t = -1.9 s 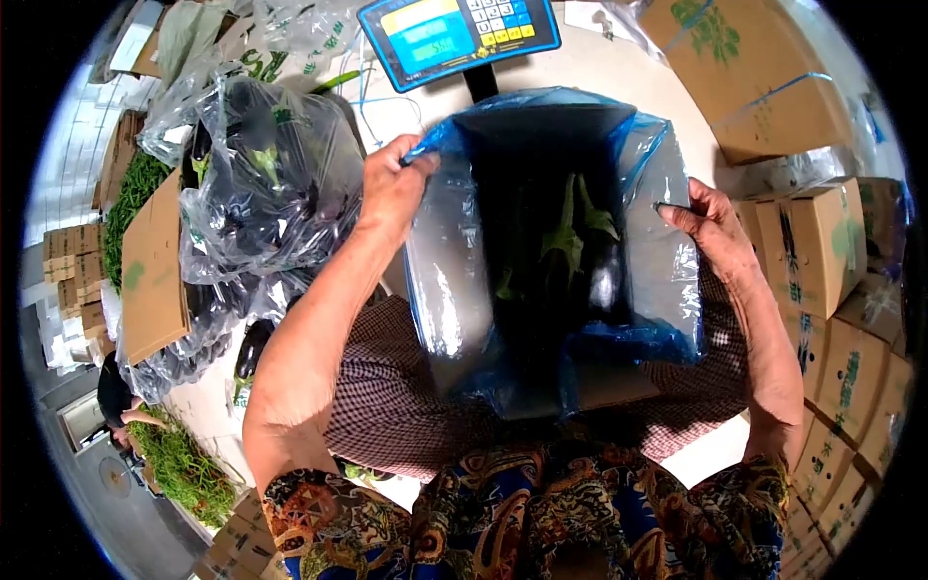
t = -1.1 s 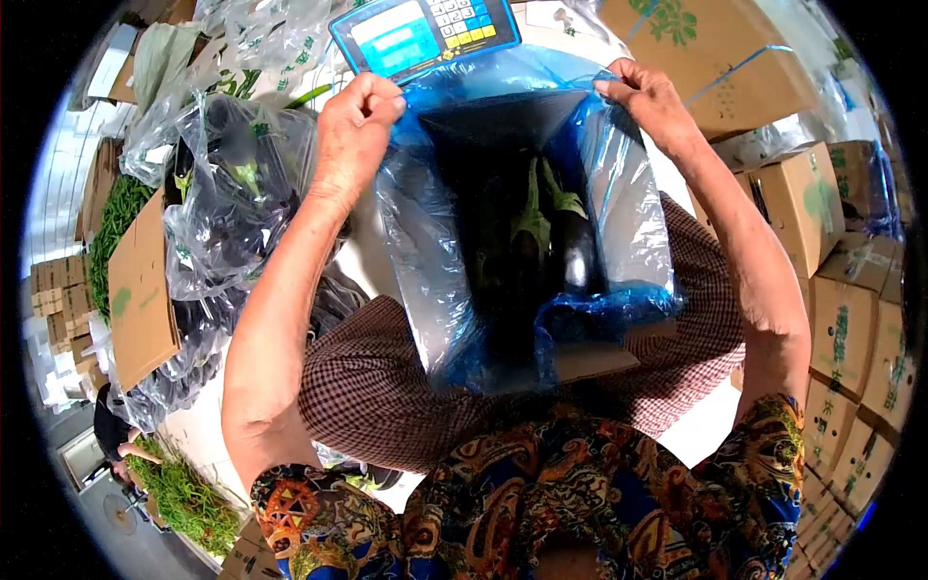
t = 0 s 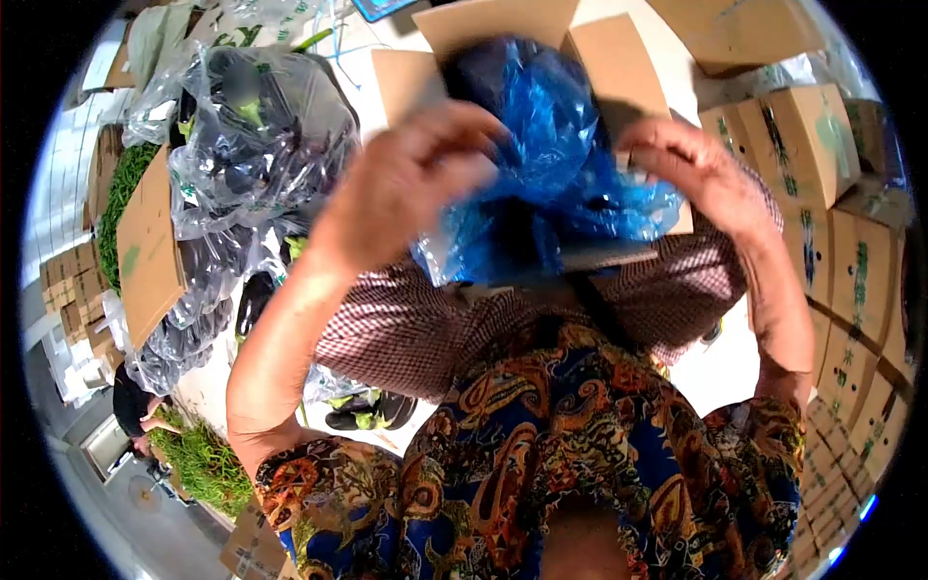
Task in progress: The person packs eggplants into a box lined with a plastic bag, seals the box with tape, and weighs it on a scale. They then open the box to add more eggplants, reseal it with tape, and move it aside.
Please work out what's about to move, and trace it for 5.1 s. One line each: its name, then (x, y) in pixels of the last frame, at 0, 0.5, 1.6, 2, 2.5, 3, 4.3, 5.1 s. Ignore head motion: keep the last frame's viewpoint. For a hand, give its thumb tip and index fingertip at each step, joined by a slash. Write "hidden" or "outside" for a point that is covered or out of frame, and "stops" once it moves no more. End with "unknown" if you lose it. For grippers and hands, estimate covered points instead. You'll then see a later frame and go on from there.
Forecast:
blue plastic liner bag: (534, 167) (534, 178) (542, 121) (524, 150) (533, 142) (531, 137) (536, 132) (551, 159)
left hand: (483, 167)/(489, 144) (440, 292)/(431, 310) (596, 200)/(597, 174) (471, 140)/(475, 124) (543, 211)/(543, 205) (585, 253)/(578, 240) (529, 249)/(547, 244) (535, 146)/(528, 87)
right hand: (635, 172)/(616, 152) (643, 199)/(620, 174) (541, 223)/(527, 204) (581, 204)/(567, 194) (554, 138)/(551, 134) (544, 188)/(542, 186) (567, 211)/(554, 202) (562, 248)/(551, 201)

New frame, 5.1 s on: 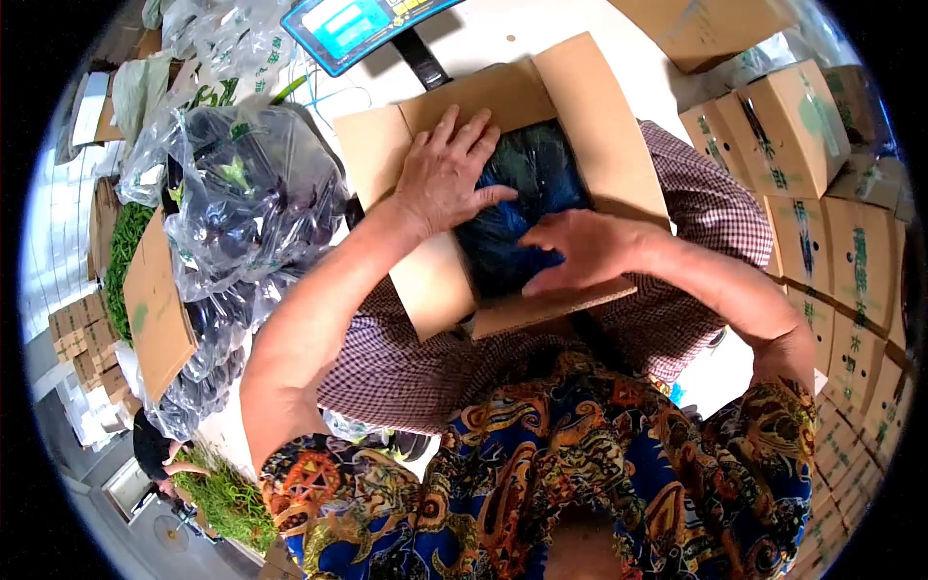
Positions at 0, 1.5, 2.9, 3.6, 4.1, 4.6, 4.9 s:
brown cardboard box: (500, 196) (469, 196) (514, 160) (469, 145) (444, 146) (474, 149) (492, 156)
yellow tape dispenser with tape roll: hidden hidden hidden (695, 306) (671, 315) (780, 164) (685, 88)
left hand: (508, 189)/(494, 128) (392, 141)/(388, 130) (491, 81)/(489, 46) (443, 75)/(445, 43) (415, 78)/(413, 42) (454, 83)/(445, 46) (472, 86)/(462, 47)
right hand: (543, 290)/(530, 242) (525, 226)/(548, 148) (615, 128)/(597, 94) (709, 325)/(719, 303) (671, 326)/(684, 327) (784, 186)/(769, 156) (718, 95)/(685, 72)

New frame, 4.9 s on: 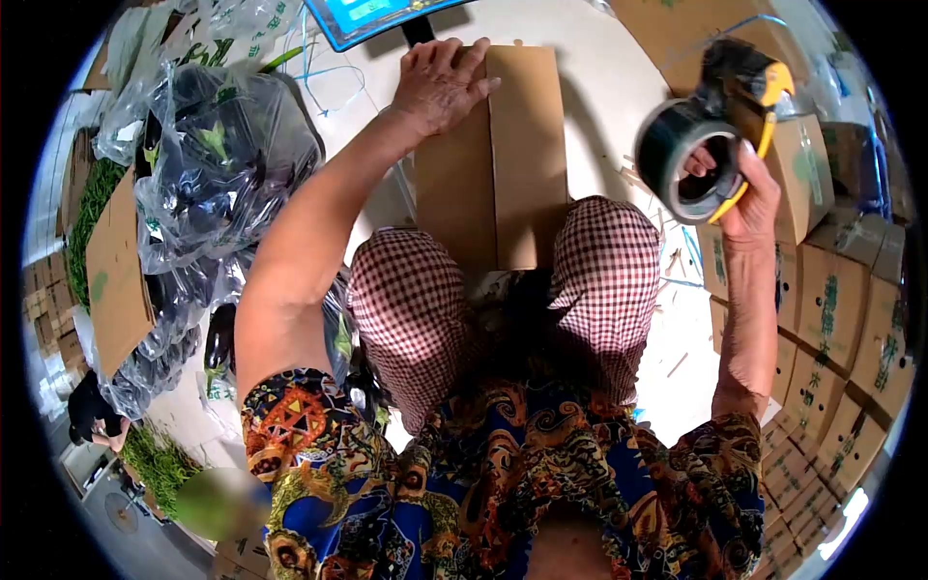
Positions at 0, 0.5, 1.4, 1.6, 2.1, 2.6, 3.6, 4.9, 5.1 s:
brown cardboard box: (490, 159) (500, 167) (514, 158) (514, 158) (514, 158) (514, 158) (501, 161) (485, 163) (503, 165)
yellow tape dispenser with tape roll: (713, 133) (559, 54) (429, 125) (422, 128) (476, 130) (480, 132) (482, 137) (596, 168) (623, 170)
left hand: (487, 85)/(487, 42) (494, 86)/(486, 44) (361, 120)/(393, 121) (367, 129)/(394, 131) (340, 158)/(348, 163) (414, 155)/(412, 161) (495, 74)/(492, 38) (424, 149)/(448, 153) (445, 153)/(472, 160)
right hand: (745, 148)/(716, 119) (549, 113)/(558, 32) (467, 162)/(458, 97) (461, 164)/(446, 99) (511, 153)/(509, 101) (517, 155)/(508, 103) (534, 159)/(527, 109) (603, 176)/(619, 158) (634, 182)/(646, 157)

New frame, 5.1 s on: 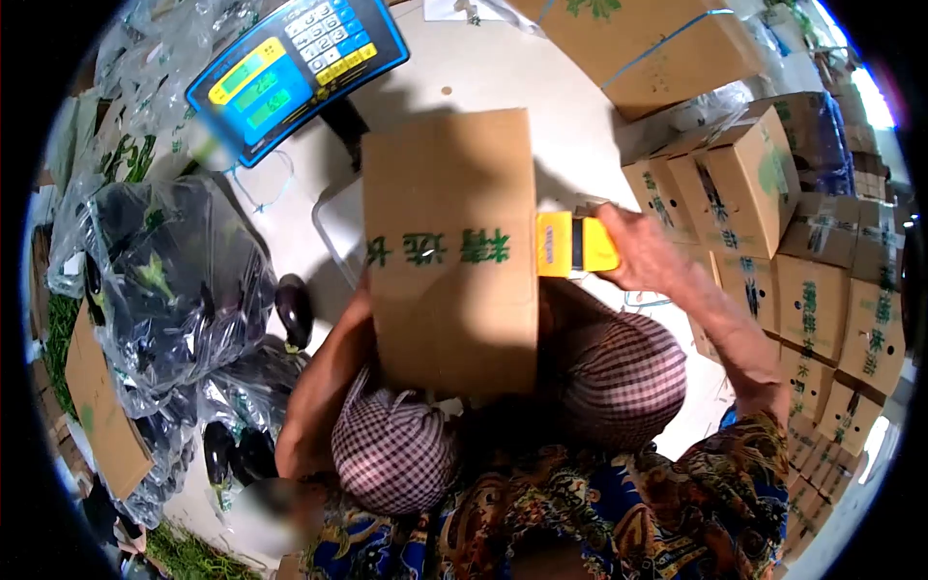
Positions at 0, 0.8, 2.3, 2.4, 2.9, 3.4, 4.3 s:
brown cardboard box: (450, 254) (394, 263) (405, 259) (403, 256) (394, 258) (384, 257) (452, 246)
yellow tape dispenser with tape roll: (576, 244) (352, 273) (359, 272) (354, 274) (529, 245) (563, 247) (623, 166)
left hand: (387, 251)/(416, 248) (320, 248)/(307, 229) (310, 238)/(336, 221) (318, 242)/(324, 222) (312, 236)/(311, 224) (307, 236)/(313, 230) (447, 272)/(400, 186)
right hand: (588, 256)/(598, 223) (406, 276)/(384, 230) (428, 283)/(415, 244) (414, 275)/(395, 236) (554, 265)/(559, 224) (574, 263)/(585, 239) (624, 160)/(618, 169)

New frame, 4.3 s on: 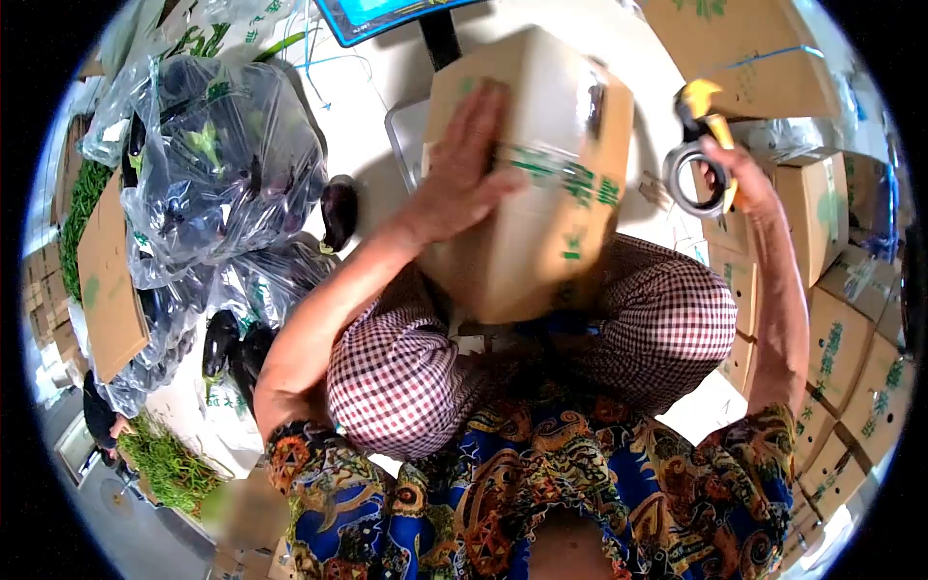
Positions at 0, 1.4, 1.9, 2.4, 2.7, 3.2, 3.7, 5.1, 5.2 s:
brown cardboard box: (525, 174) (506, 167) (511, 163) (519, 165) stops
yellow tape dispenser with tape roll: (702, 149) (692, 142) (635, 214) (617, 152) (563, 152) (546, 156) (540, 159) (471, 153) (472, 152)
left hand: (525, 184)/(499, 92) (362, 149)/(366, 144) (440, 75)/(419, 60) (467, 74)/(513, 97) (451, 102)/(493, 126) (454, 122)/(485, 133) (361, 142)/(375, 143) (381, 108)/(394, 98) (409, 110)/(427, 104)
right hand: (705, 143)/(696, 152) (715, 132)/(669, 120) (636, 212)/(625, 183) (614, 204)/(634, 141) (566, 207)/(601, 135) (551, 210)/(582, 139) (551, 217)/(583, 143) (488, 183)/(493, 120) (488, 183)/(494, 120)

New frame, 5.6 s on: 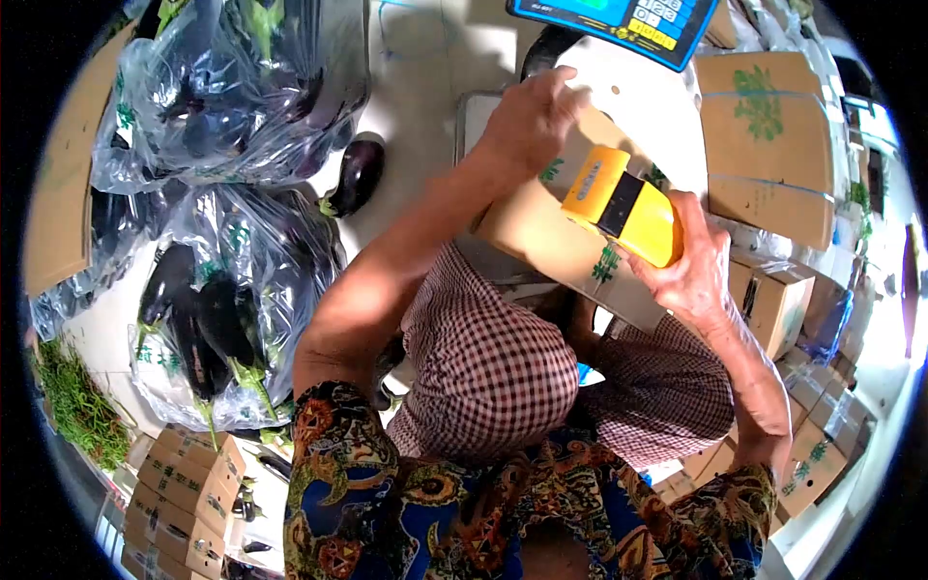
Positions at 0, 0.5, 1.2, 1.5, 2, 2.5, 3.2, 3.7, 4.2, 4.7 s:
brown cardboard box: (580, 210) (562, 198) (555, 202) (550, 200) (549, 204) (547, 207) (548, 211) (551, 212) stops
yellow tape dispenser with tape roll: (621, 206) (683, 257) (676, 277) (696, 293) (674, 292) (685, 307) (651, 297) (647, 268) stops
left hand: (581, 106)/(564, 79) (566, 108)/(540, 64) (573, 102)/(543, 67) (561, 98)/(529, 64) (567, 99)/(542, 63) (567, 100)/(539, 67) (572, 103)/(540, 80) (572, 103)/(540, 84) (633, 210)/(667, 174) (576, 99)/(574, 79)
right hand: (627, 245)/(661, 204) (697, 298)/(725, 266) (682, 301)/(701, 281) (704, 318)/(721, 298) (686, 312)/(704, 294) (701, 323)/(722, 307) (655, 311)/(669, 300) (637, 247)/(638, 242) (639, 230)/(664, 186) (708, 223)/(684, 198)

